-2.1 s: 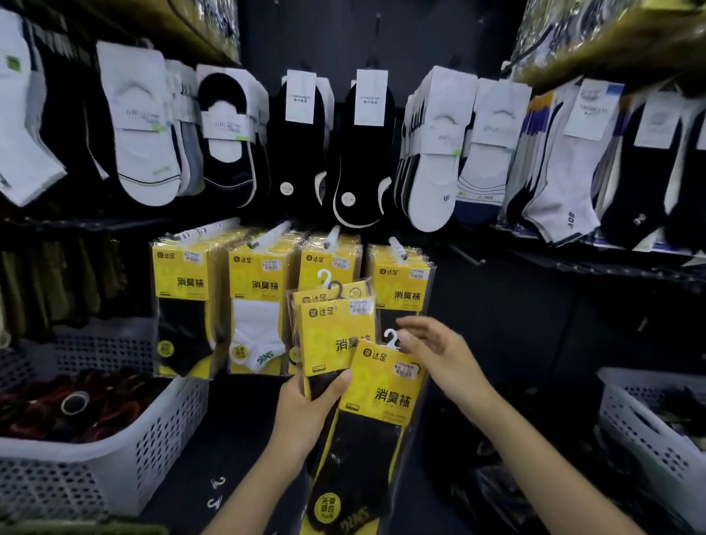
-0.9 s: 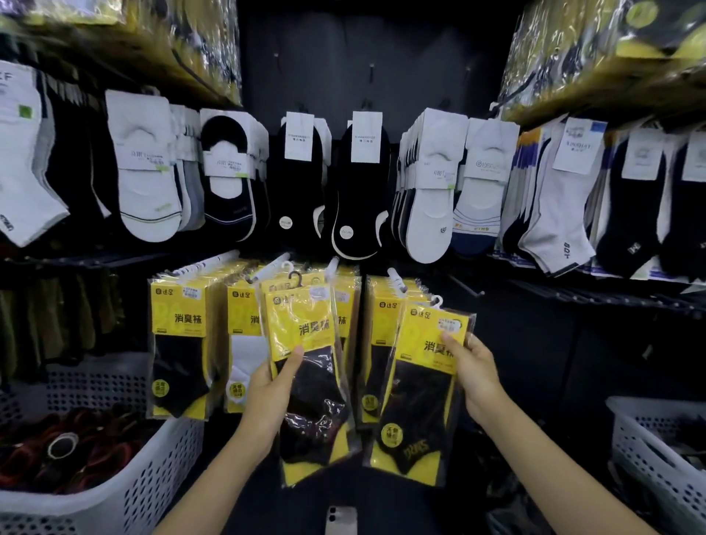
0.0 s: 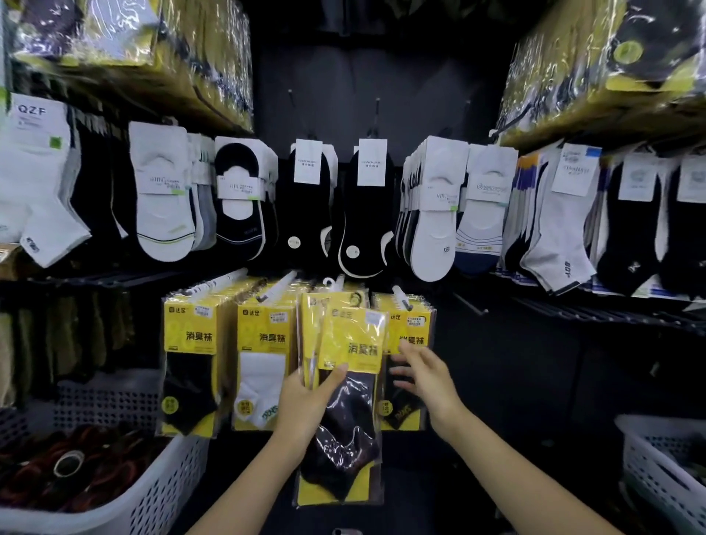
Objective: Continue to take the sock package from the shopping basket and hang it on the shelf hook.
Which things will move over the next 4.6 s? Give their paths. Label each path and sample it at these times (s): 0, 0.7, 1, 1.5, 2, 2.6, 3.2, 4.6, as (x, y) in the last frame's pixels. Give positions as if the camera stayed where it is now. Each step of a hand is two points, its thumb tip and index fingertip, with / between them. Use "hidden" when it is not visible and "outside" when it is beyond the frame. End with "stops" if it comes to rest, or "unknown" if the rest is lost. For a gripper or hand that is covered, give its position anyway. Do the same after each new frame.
black sock pack with red lettering: (345, 406) (424, 399) (405, 390) (404, 374) (383, 346) hidden hidden hidden
plain gray sock pack: (311, 359) (326, 378) (324, 378) (342, 392) (423, 407) (402, 375) (402, 367) (402, 367)
plain black sock pack: hidden hidden hidden hidden hidden hidden outside (377, 510)
left hand: (347, 363)/(334, 377) (312, 341)/(301, 377) (311, 342)/(308, 366) (331, 355)/(324, 384) (399, 366)/(397, 352) (380, 373)/(372, 360) outside (345, 496)/(350, 490)
right hand: (400, 343)/(395, 347) (443, 343)/(435, 338) (416, 339)/(412, 335) (416, 344)/(414, 347) (439, 353)/(435, 351) (425, 360)/(434, 365) outside (419, 515)/(402, 512)

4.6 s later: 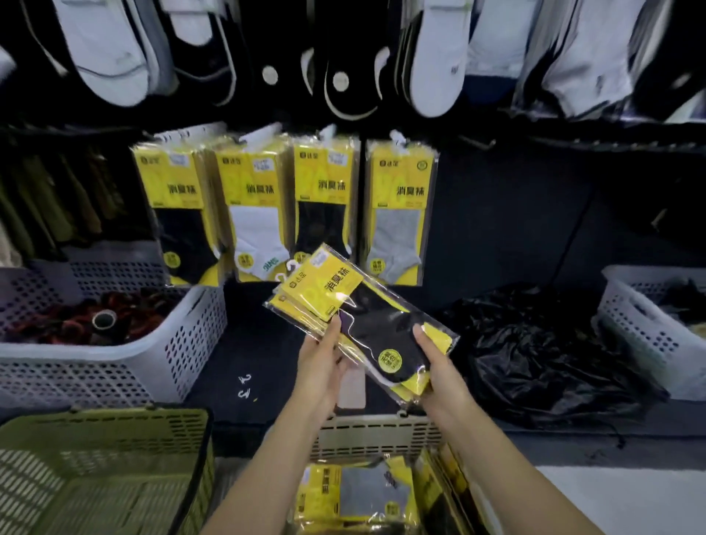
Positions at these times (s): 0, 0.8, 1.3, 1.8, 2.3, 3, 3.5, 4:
plain black sock pack: (370, 325) (417, 271) (399, 229) (399, 216) (408, 155) (408, 155) hidden hidden
white sock pack: (351, 344) (354, 265) (317, 230) (336, 240) (391, 260) (413, 236) (398, 218) (400, 163)
black sock pack with red lettering: (344, 351) (318, 243) (272, 201) (293, 215) (341, 253) (319, 248) (326, 247) (391, 272)
left hand: (342, 319)/(346, 316) (345, 216)/(348, 217) (298, 187)/(303, 188) (320, 196)/(322, 195) (332, 192)/(335, 203) (290, 186)/(285, 213) (304, 185)/(313, 198) (374, 214)/(379, 213)
right hand: (408, 331)/(393, 332) (439, 220)/(428, 220) (415, 189)/(411, 187) (414, 200)/(415, 208) (414, 214)/(412, 226) (425, 194)/(424, 203) (420, 198)/(435, 205) (411, 215)/(408, 216)

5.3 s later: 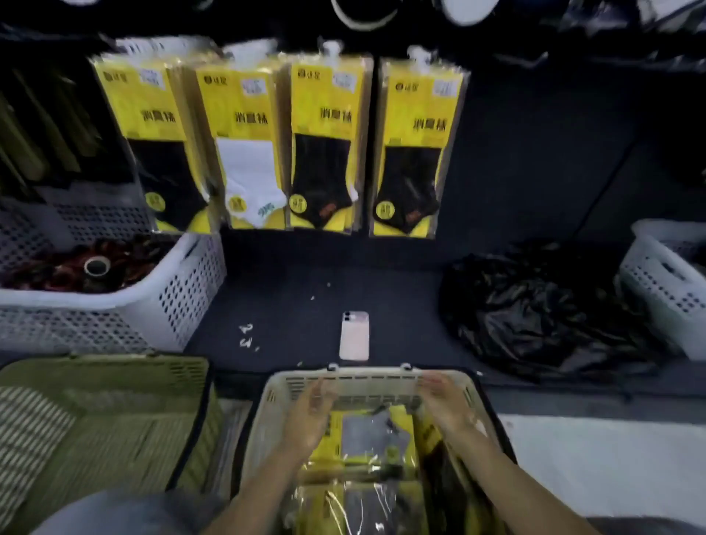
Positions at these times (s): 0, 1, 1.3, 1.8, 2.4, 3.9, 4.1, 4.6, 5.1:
gray sock pack with lettering: (364, 438) (362, 434) (364, 399) (357, 294) (399, 278) (422, 160) (411, 158) (410, 145) (424, 62)
black sock pack with small emblem: hidden hidden hidden (337, 316) (352, 232) (314, 142) (312, 134) (311, 136) (383, 205)
black sock pack with red lettering: hidden hidden hidden (329, 320) (328, 245) (273, 185) (272, 181) (270, 182) (334, 198)
left hand: (331, 394)/(326, 386) (313, 448)/(313, 459) (306, 404)/(290, 402) (335, 303)/(333, 294) (374, 248)/(369, 244) (277, 108)/(260, 155) (279, 107)/(271, 156) (278, 103)/(264, 152) (327, 122)/(332, 159)
right hand: (413, 386)/(416, 387) (398, 442)/(408, 436) (406, 415)/(407, 405) (410, 324)/(432, 300) (416, 235)/(417, 228) (441, 126)/(440, 119) (428, 121)/(430, 118) (434, 133)/(447, 141) (418, 142)/(412, 138)

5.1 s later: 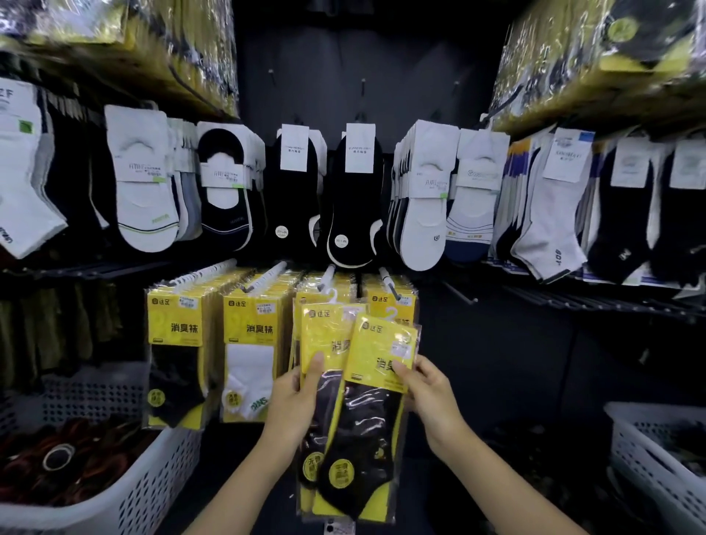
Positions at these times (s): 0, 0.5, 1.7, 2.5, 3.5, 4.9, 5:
black sock pack with small emblem: (366, 419) (407, 380) (390, 314) hidden hidden hidden hidden
black sock pack with red lettering: (323, 397) (303, 386) (399, 417) (390, 355) (389, 343) stops
gray sock pack with lettering: hidden hidden hidden hidden outside (345, 466) (362, 453)
left hand: (322, 352)/(324, 379) (284, 336)/(269, 372) (382, 376)/(381, 367) (375, 354)/(361, 343) outside (334, 466)/(325, 444) (344, 449)/(335, 428)
right hand: (393, 362)/(388, 357) (416, 333)/(411, 326) (428, 368)/(423, 366) (408, 332)/(411, 339) outside (413, 492)/(424, 463) (415, 456)/(421, 432)

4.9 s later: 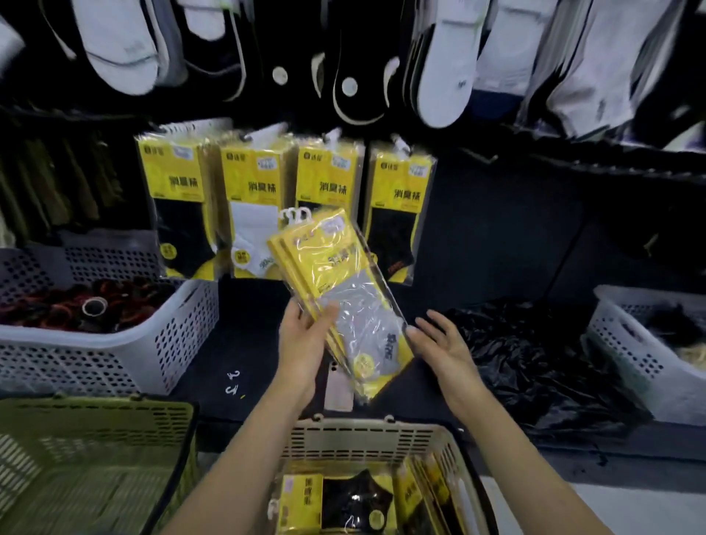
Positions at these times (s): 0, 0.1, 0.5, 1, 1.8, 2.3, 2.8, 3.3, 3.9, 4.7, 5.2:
gray sock pack with lettering: (347, 303) (363, 292) (395, 287) (422, 248) (398, 222) (398, 222) (398, 222) hidden hidden hidden hidden
gray sock pack with lettering: hidden (311, 272) (351, 275) (310, 239) (332, 243) (392, 260) (413, 238) (394, 229) hidden hidden hidden
black sock pack with red lettering: hidden hidden hidden hidden (298, 198) (346, 240) (316, 226) (313, 229) (400, 254) (398, 226) (406, 210)
left hand: (337, 304)/(329, 288) (347, 289)/(339, 273) (379, 261)/(370, 243) (288, 198)/(295, 197) (316, 203)/(323, 210) (339, 200)/(351, 208) (296, 186)/(298, 195) (291, 186)/(299, 191) (383, 212)/(385, 206) (381, 241)/(366, 229) (319, 454)/(318, 447)
right hand: (407, 328)/(420, 310) (413, 300)/(420, 283) (416, 243)/(413, 240) (440, 208)/(435, 206) (406, 199)/(396, 211) (410, 216)/(412, 208) (428, 199)/(423, 196) (424, 230)/(427, 240) (425, 207)/(413, 217) (422, 227)/(426, 233) (392, 444)/(393, 439)

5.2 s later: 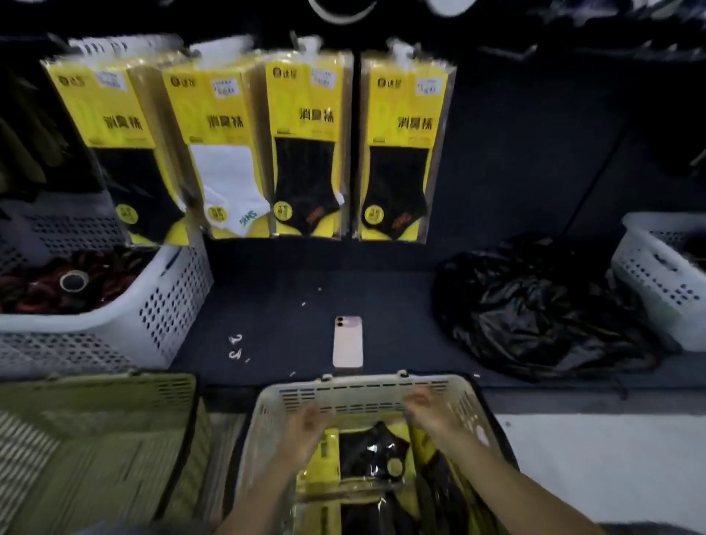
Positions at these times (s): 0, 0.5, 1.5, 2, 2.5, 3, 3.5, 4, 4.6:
black sock pack with red mark: (355, 454) (355, 449) (342, 375) (489, 296) (561, 140) (497, 133) outside outside hidden
plain black sock pack: hidden hidden (313, 370) (380, 281) (392, 149) (388, 152) (423, 198) (497, 211) (487, 169)
gray sock pack with lettering: hidden hidden (298, 361) (342, 221) (320, 98) (323, 105) (364, 131) (391, 192) (383, 188)
left hand: (330, 419)/(329, 412) (316, 465)/(304, 470) (334, 353)/(328, 349) (388, 220)/(386, 219) (364, 88)/(361, 119) (360, 99)/(365, 122) (417, 129)/(401, 132) (369, 122)/(385, 133) (357, 120)/(375, 135)
right hand: (406, 402)/(407, 399) (395, 450)/(411, 450) (417, 363)/(429, 342) (464, 219)/(455, 206) (554, 112)/(541, 111) (513, 141)/(515, 150) (458, 117)/(450, 121) (542, 151)/(527, 146) (521, 115)/(514, 111)

